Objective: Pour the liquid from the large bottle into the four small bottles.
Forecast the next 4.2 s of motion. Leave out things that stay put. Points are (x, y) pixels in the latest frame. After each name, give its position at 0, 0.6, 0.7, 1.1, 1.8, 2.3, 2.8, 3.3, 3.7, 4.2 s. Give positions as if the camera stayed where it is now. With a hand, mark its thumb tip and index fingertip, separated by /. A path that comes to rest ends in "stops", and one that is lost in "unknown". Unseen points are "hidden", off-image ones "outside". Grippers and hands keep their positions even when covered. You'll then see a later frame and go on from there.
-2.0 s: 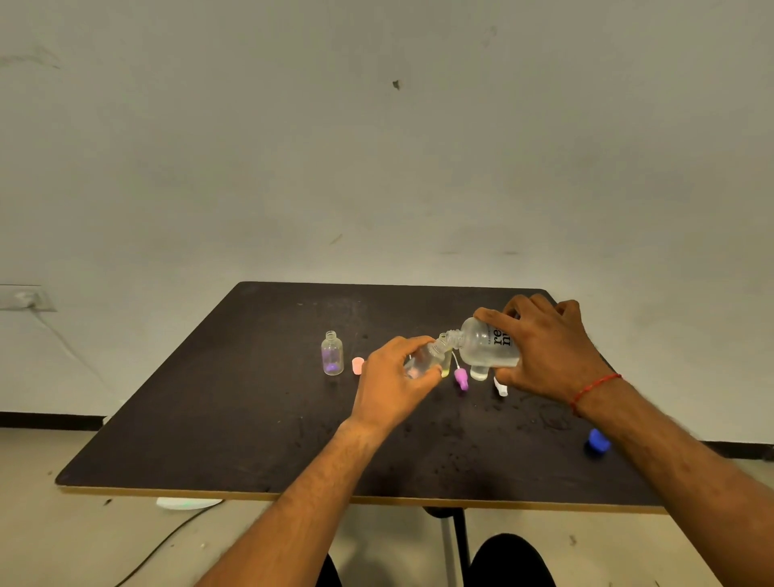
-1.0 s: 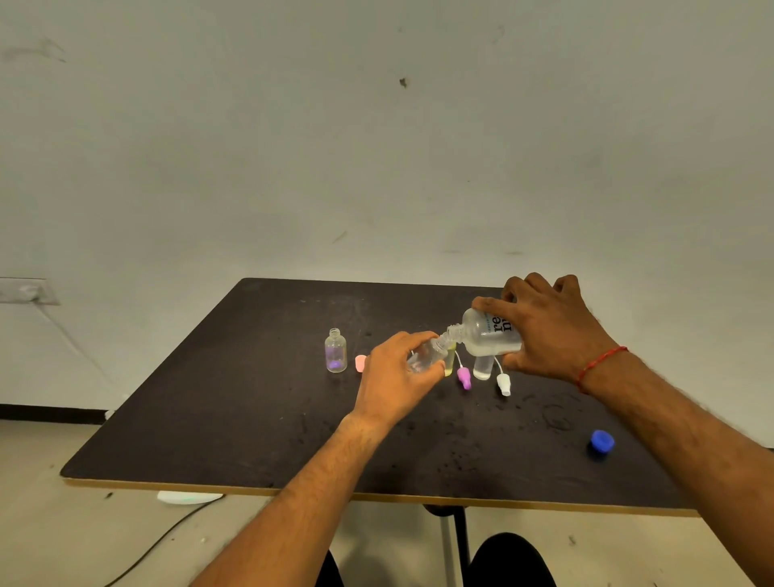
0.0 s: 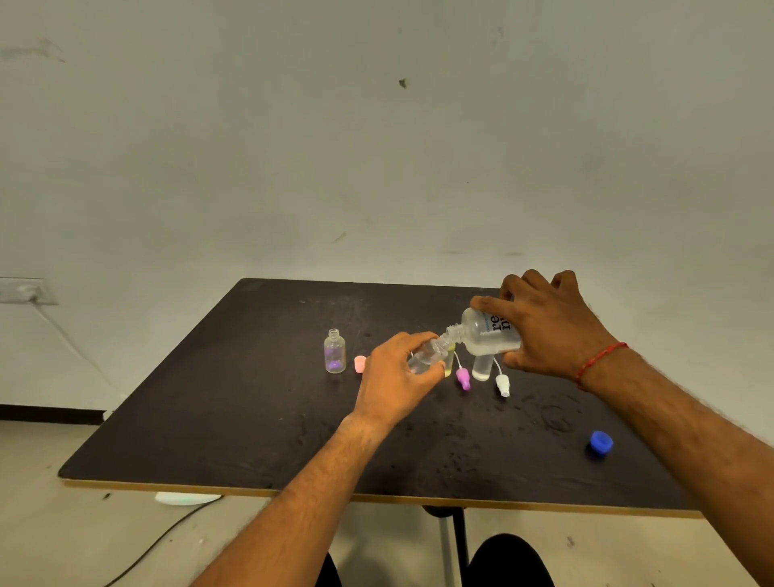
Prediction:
large clear labeled bottle: (490, 332) (491, 335) (492, 338) (492, 360) (478, 383) (476, 379) (465, 381) (433, 382) (415, 380) (423, 379)
small clear bottle: (427, 355) (429, 356) (428, 357) (422, 358) (395, 350) stops
left hand: (440, 359)/(437, 335) (442, 361)/(437, 338) (442, 361)/(437, 337) (432, 360)/(423, 334) (402, 349)/(393, 335) (400, 353)/(392, 338) (384, 353)/(371, 341) (333, 354)/(329, 355) (348, 353)/(321, 337) (341, 351)/(325, 340)
right hand: (503, 362)/(477, 304) (496, 364)/(476, 304) (494, 365)/(478, 304) (472, 375)/(487, 331) (453, 390)/(484, 349) (453, 387)/(483, 349) (442, 387)/(475, 347) (411, 394)/(438, 352) (394, 391)/(423, 346) (402, 388)/(433, 342)

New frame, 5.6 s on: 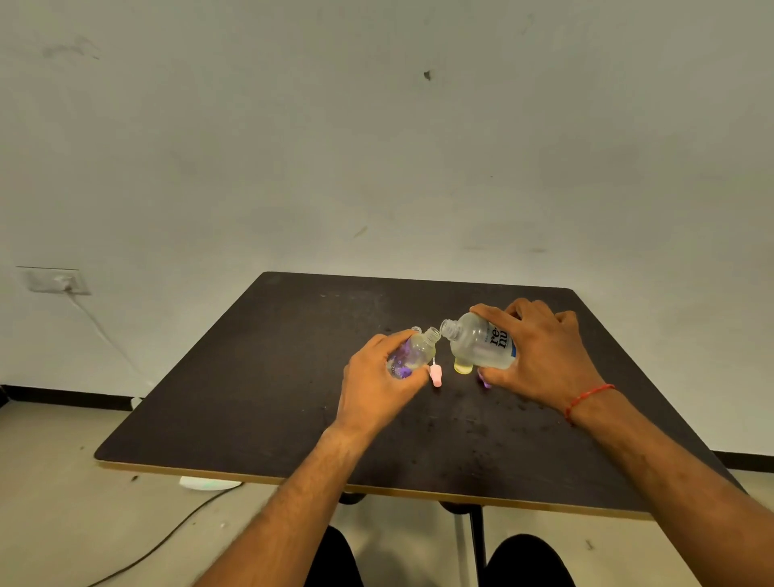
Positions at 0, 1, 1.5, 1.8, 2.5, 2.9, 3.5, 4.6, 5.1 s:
large clear labeled bottle: (485, 343) (484, 327) (483, 322) (483, 319) (483, 316) (482, 315) (479, 311) (482, 330) (481, 374)
small purple-tinted bottle: (412, 353) (413, 354) (413, 354) (413, 353) (414, 352) (413, 352) (412, 353) (412, 348) (374, 348)
left hand: (427, 363)/(411, 329) (429, 362)/(411, 327) (428, 362)/(411, 327) (427, 360)/(410, 325) (429, 359)/(410, 324) (428, 359)/(411, 325) (428, 359)/(409, 324) (427, 357)/(409, 325) (387, 354)/(372, 333)
right hand: (479, 371)/(475, 313) (502, 360)/(472, 299) (506, 349)/(470, 294) (504, 349)/(471, 292) (503, 345)/(469, 290) (505, 343)/(467, 290) (505, 334)/(464, 285) (476, 351)/(478, 296) (459, 385)/(492, 338)

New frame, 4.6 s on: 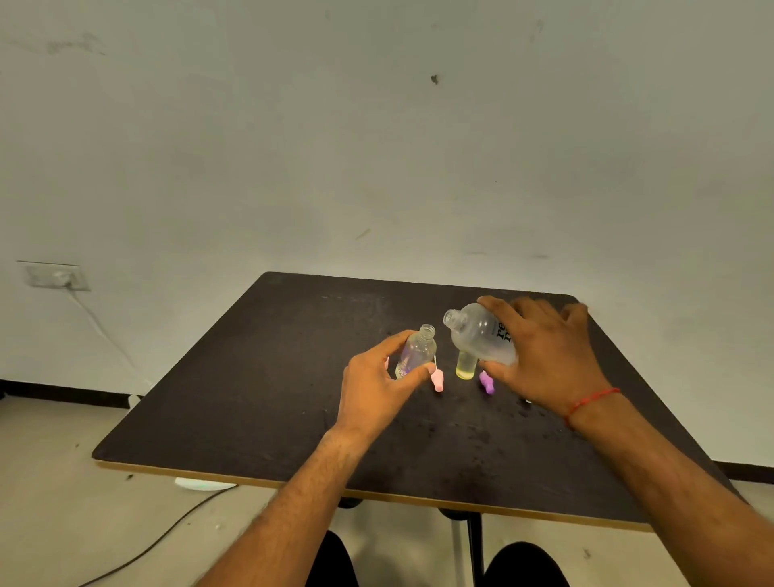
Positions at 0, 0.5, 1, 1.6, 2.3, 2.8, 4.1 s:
large clear labeled bottle: (487, 336) (485, 381) (475, 383) (477, 381) (494, 387) (531, 390) (613, 399)
small purple-tinted bottle: (416, 353) (377, 352) (353, 348) stops
left hand: (431, 362)/(413, 329) (390, 358)/(375, 336) (364, 355)/(351, 338) (361, 355)/(350, 337) (358, 336)/(337, 325) (425, 367)/(419, 359) (515, 410)/(510, 399)
right hand: (481, 358)/(484, 302) (463, 391)/(496, 344) (454, 393)/(486, 351) (456, 389)/(488, 347) (472, 396)/(505, 354) (509, 397)/(543, 358) (589, 407)/(637, 373)

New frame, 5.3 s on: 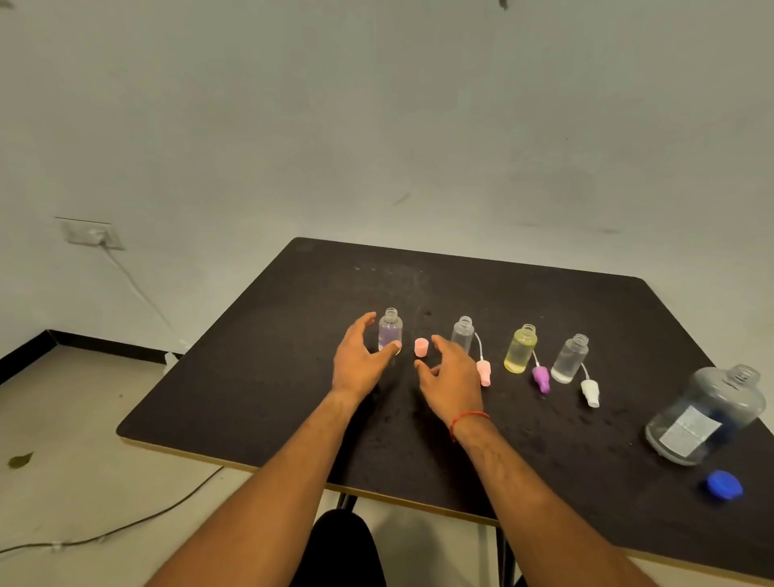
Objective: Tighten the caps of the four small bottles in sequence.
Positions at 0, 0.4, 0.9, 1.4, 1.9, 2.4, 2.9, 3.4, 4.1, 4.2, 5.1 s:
pink screw cap: (421, 347) (417, 348) (412, 318) (406, 313) (401, 310) stops
left hand: (398, 342)/(373, 311) (399, 343)/(385, 324) (405, 344)/(390, 324) stops
right hand: (419, 363)/(430, 340) (421, 345)/(416, 346) (404, 328)/(410, 301) (413, 322)/(397, 307) (397, 313)/(395, 306) (388, 314)/(404, 287) (396, 313)/(403, 295) (398, 317)/(403, 293) (403, 321)/(401, 286) (406, 322)/(399, 287) (403, 319)/(393, 296)

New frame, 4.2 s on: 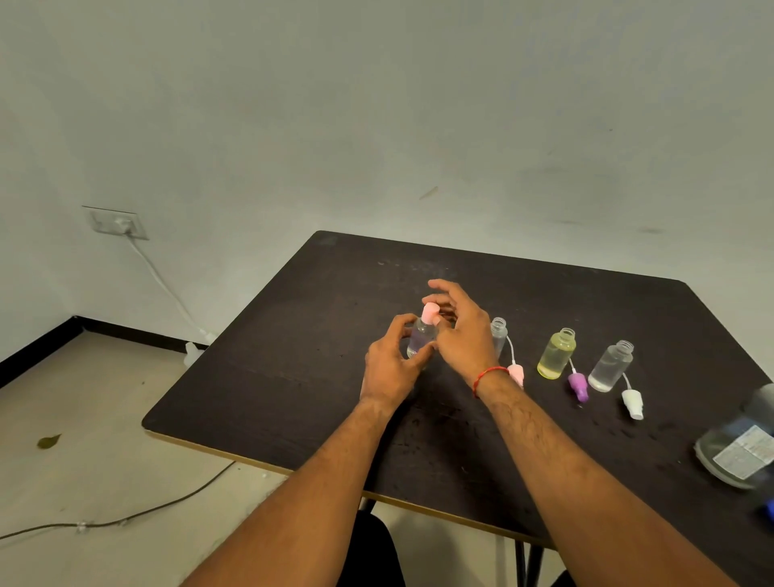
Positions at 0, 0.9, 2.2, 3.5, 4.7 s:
pink spray cap with tube: (516, 374) (516, 374) (516, 374) (516, 374) (575, 344)
left hand: (435, 343)/(418, 316) (435, 344)/(418, 318) (424, 344)/(417, 318) (483, 361)/(474, 346) (502, 349)/(494, 325)
right hand: (436, 322)/(430, 285) (433, 319)/(423, 294) (431, 316)/(425, 305) (508, 373)/(524, 367) (567, 346)/(575, 336)

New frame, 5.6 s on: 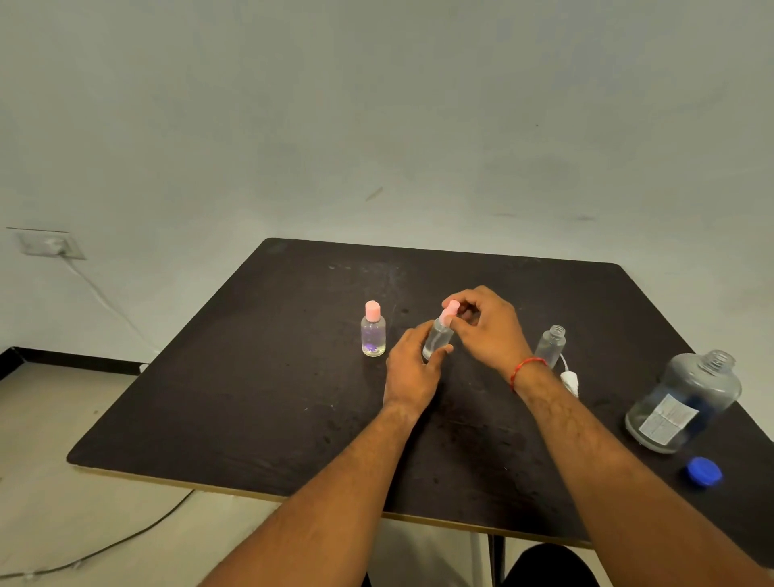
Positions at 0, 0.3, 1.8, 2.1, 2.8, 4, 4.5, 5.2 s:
right hand: (446, 318)/(443, 306) (443, 313)/(442, 305) (444, 318)/(446, 296) (439, 319)/(445, 304) (432, 318)/(445, 296) (445, 321)/(446, 286) (440, 322)/(444, 288) (435, 318)/(434, 310)

